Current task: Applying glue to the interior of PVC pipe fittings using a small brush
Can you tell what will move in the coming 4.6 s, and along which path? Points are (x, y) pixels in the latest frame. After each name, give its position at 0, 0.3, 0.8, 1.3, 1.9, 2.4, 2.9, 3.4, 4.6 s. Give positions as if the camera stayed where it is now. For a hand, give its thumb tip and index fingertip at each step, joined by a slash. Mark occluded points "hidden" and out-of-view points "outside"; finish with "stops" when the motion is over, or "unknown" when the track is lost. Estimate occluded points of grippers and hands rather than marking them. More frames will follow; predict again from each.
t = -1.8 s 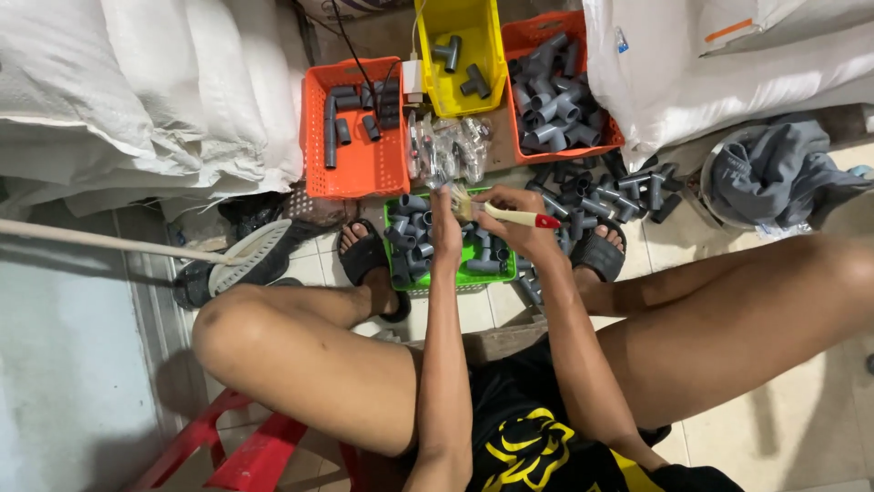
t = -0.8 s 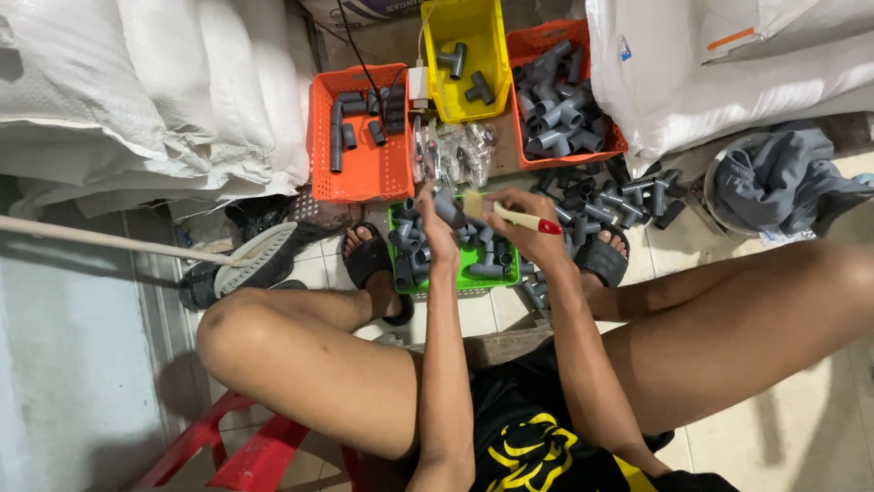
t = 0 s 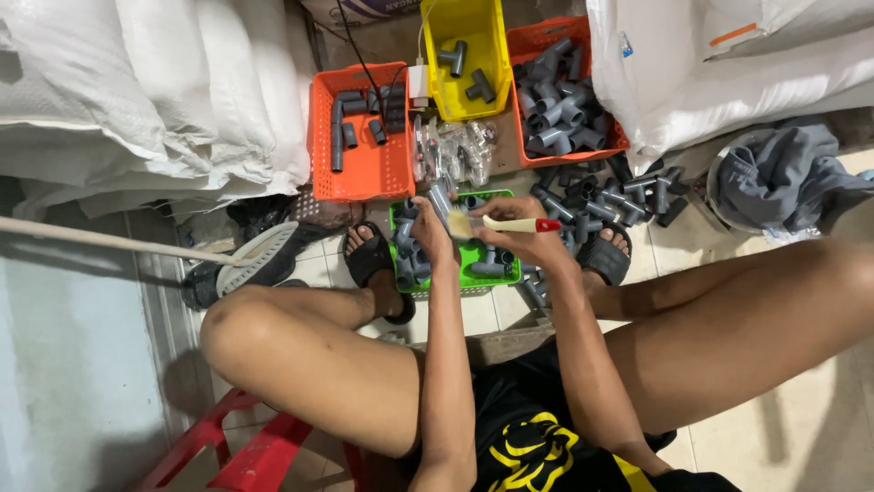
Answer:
small cream-handled brush with red tip: (507, 225) (515, 205) (519, 206) (521, 206) (508, 214) (515, 214) (493, 219) (501, 212) (509, 224)
gray PVC tee fitting: (441, 205) (459, 208) (455, 206) (447, 198) (448, 207) (450, 209) (462, 212) (460, 219) (448, 221)
left hand: (416, 192)/(447, 195) (448, 191)/(448, 205) (426, 191)/(446, 182) (463, 192)/(453, 187) (448, 192)/(445, 185) (458, 189)/(454, 188) (449, 187)/(454, 193) (435, 193)/(443, 187) (422, 200)/(430, 208)
right hand: (477, 235)/(474, 216) (482, 203)/(486, 185) (487, 199)/(491, 190) (485, 200)/(489, 188) (481, 214)/(481, 197) (484, 213)/(482, 194) (468, 213)/(469, 195) (473, 204)/(467, 185) (487, 231)/(479, 217)

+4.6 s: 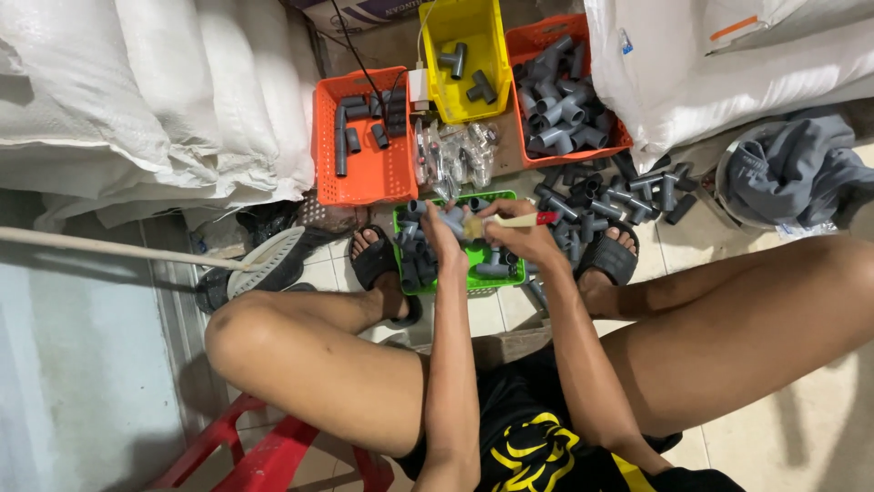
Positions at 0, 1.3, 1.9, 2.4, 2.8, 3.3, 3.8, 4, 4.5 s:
small cream-handled brush with red tip: (511, 223) (513, 217) (520, 215) (523, 215) (510, 223) (525, 207) (512, 223) (537, 203) (507, 231)
gray PVC tee fitting: (452, 220) (461, 220) (478, 219) (471, 210) (472, 215) (468, 212) (465, 204) (473, 210) (454, 210)
left hand: (425, 200)/(434, 208) (466, 235)/(466, 224) (489, 227)/(473, 214) (483, 219)/(468, 185) (490, 227)/(467, 190) (482, 219)/(462, 187) (481, 224)/(461, 184) (488, 219)/(468, 190) (432, 209)/(440, 191)
right hand: (488, 231)/(481, 216) (488, 220)/(483, 206) (500, 212)/(497, 195) (499, 211)/(499, 196) (489, 229)/(483, 209) (505, 203)/(506, 185) (486, 233)/(483, 215) (512, 197)/(512, 179) (481, 246)/(473, 229)

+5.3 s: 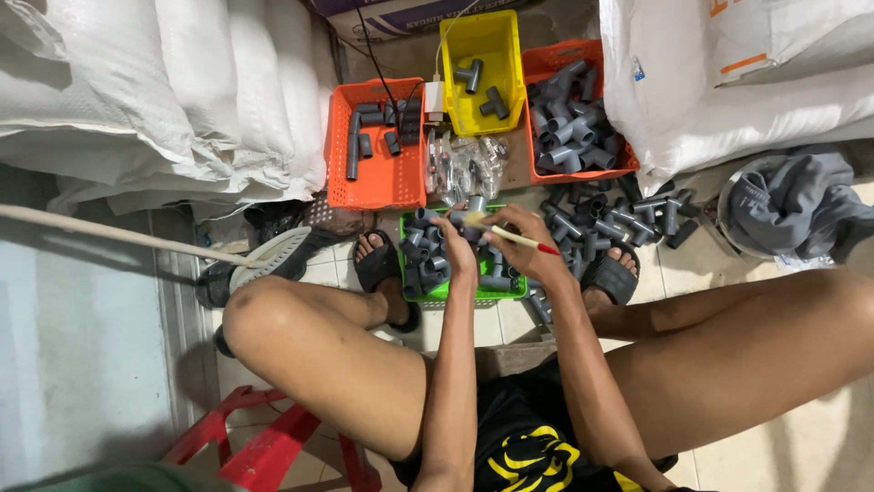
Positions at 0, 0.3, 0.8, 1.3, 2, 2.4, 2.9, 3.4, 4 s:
small cream-handled brush with red tip: (511, 236) (522, 233) (523, 232) (542, 220) (540, 222) (532, 232) (533, 236) (548, 224) (539, 222)
gray PVC tee fitting: (468, 219) (468, 216) (472, 211) (482, 214) (477, 206) (476, 204) (489, 211) (485, 210) (475, 209)
left hand: (431, 214)/(453, 200) (444, 208)/(456, 201) (450, 203)/(455, 193) (487, 204)/(487, 196) (465, 198)/(473, 187) (451, 199)/(478, 188) (474, 204)/(481, 190) (476, 206)/(486, 199) (483, 205)/(483, 196)
right hand: (484, 232)/(482, 222) (493, 235)/(491, 226) (491, 221)/(493, 213) (512, 202)/(516, 190) (511, 212)/(512, 197) (501, 221)/(503, 213) (510, 242)/(503, 228) (515, 217)/(515, 202) (508, 214)/(510, 199)

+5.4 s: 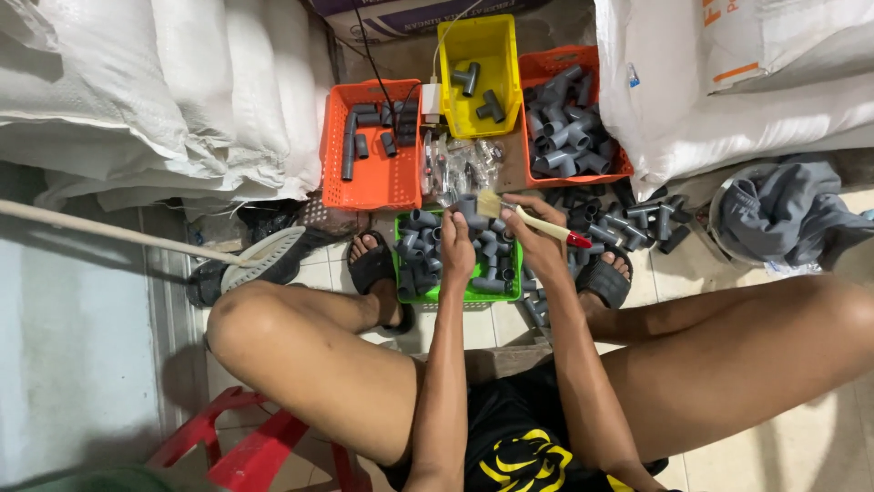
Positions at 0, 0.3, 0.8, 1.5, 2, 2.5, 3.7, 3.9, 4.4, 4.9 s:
gray PVC tee fitting: (468, 213) (464, 211) (463, 215) (467, 240) (476, 237) (466, 208) (460, 205) (465, 204) (472, 221) (458, 222)
left hand: (458, 213)/(462, 201) (450, 213)/(458, 198) (458, 211)/(462, 199) (468, 215)/(465, 245) (477, 206)/(478, 235) (445, 196)/(471, 201) (435, 194)/(455, 180) (440, 201)/(449, 192) (464, 196)/(481, 211) (454, 201)/(460, 217)
right hand: (502, 213)/(504, 196) (496, 224)/(496, 210) (493, 215)/(495, 200) (511, 233)/(505, 221) (510, 216)/(515, 200) (490, 223)/(494, 209) (496, 226)/(500, 214) (508, 216)/(513, 202) (512, 211)/(518, 197) (497, 230)/(501, 217)

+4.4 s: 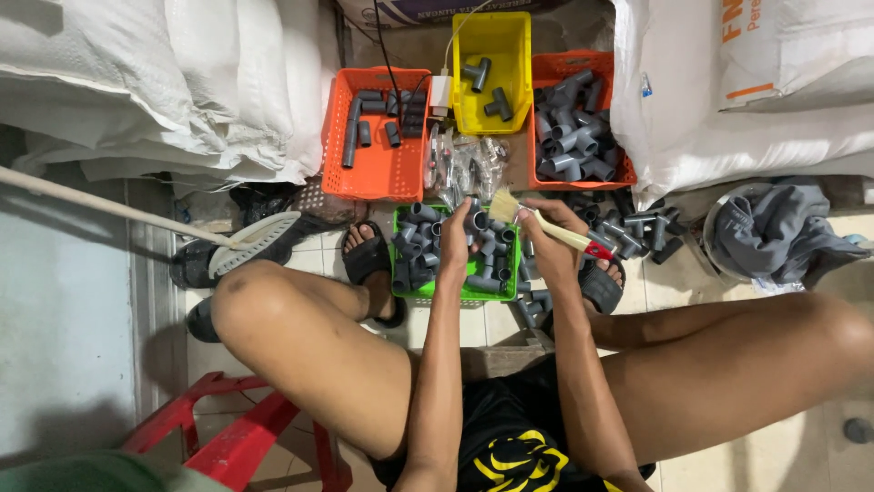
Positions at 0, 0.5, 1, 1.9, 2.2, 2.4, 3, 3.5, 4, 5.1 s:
small cream-handled brush with red tip: (550, 230) (537, 238) (534, 231) (539, 234) (523, 236) (530, 233) (533, 233) (531, 236) (538, 233) (538, 239)
gray PVC tee fitting: (474, 220) (459, 220) (457, 213) (462, 209) (460, 220) (463, 213) (466, 202) (470, 216) stops
left hand: (467, 195)/(483, 211) (458, 199)/(462, 215) (471, 203)/(474, 214) (482, 203)/(461, 194) (451, 203)/(460, 196) (490, 206)/(479, 193) (475, 198)/(472, 188) (468, 194)/(474, 202) (472, 190)/(484, 217) (467, 188)/(485, 201)
right hand: (519, 212)/(525, 199) (502, 231)/(506, 218) (506, 222)/(509, 214) (515, 214)/(518, 208) (492, 223)/(498, 213) (504, 213)/(508, 205) (506, 216)/(514, 202) (500, 219)/(505, 207) (505, 217)/(512, 205) (503, 228)/(506, 219)

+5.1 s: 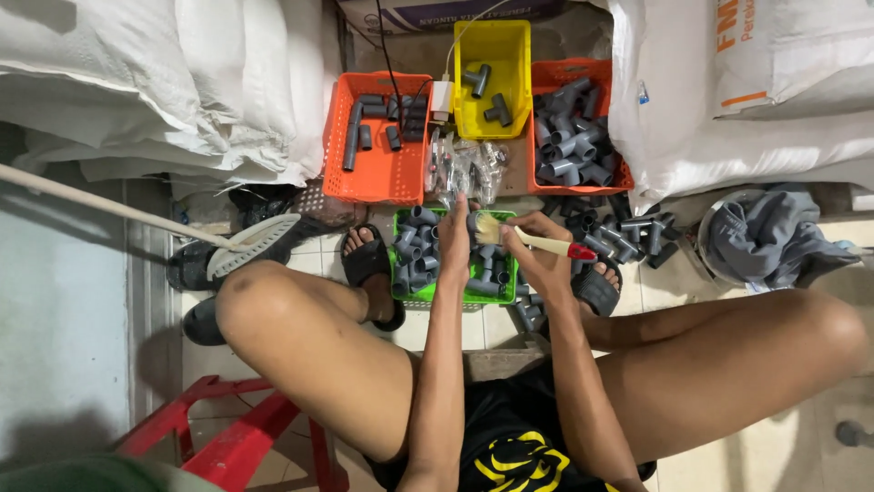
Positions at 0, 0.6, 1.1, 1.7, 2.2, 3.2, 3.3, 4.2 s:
left hand: (464, 192)/(482, 205) (466, 183)/(492, 210) (450, 190)/(474, 211) (471, 198)/(467, 197) (480, 208)/(479, 202) (450, 199)/(453, 203) (452, 195)/(468, 207) (471, 198)/(469, 198)
right hand: (500, 231)/(504, 223) (498, 222)/(509, 211) (509, 212)/(518, 201) (516, 215)/(520, 206) (513, 212)/(518, 205) (498, 223)/(504, 217) (501, 219)/(506, 214) (512, 211)/(522, 203)

